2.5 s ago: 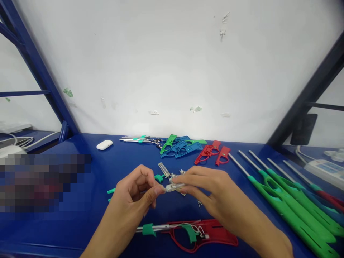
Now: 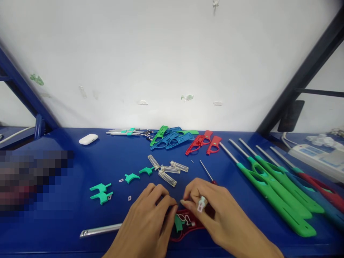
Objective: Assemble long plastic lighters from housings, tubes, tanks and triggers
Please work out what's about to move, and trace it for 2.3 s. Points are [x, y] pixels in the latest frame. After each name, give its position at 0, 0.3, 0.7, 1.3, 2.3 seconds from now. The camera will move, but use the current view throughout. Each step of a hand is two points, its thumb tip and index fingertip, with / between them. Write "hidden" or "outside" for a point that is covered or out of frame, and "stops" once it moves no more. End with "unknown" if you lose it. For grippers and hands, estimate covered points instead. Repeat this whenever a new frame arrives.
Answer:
clear plastic fuel tank: [203, 204] [196, 197] [195, 204] [195, 207] [196, 209]
left hand: [169, 204]/[177, 214] [169, 206]/[181, 203] [171, 206]/[183, 206] [171, 207]/[181, 213] [165, 208]/[181, 211]
right hand: [188, 201]/[193, 211] [197, 203]/[196, 208] [189, 204]/[191, 215] [188, 207]/[192, 216] [187, 209]/[186, 218]

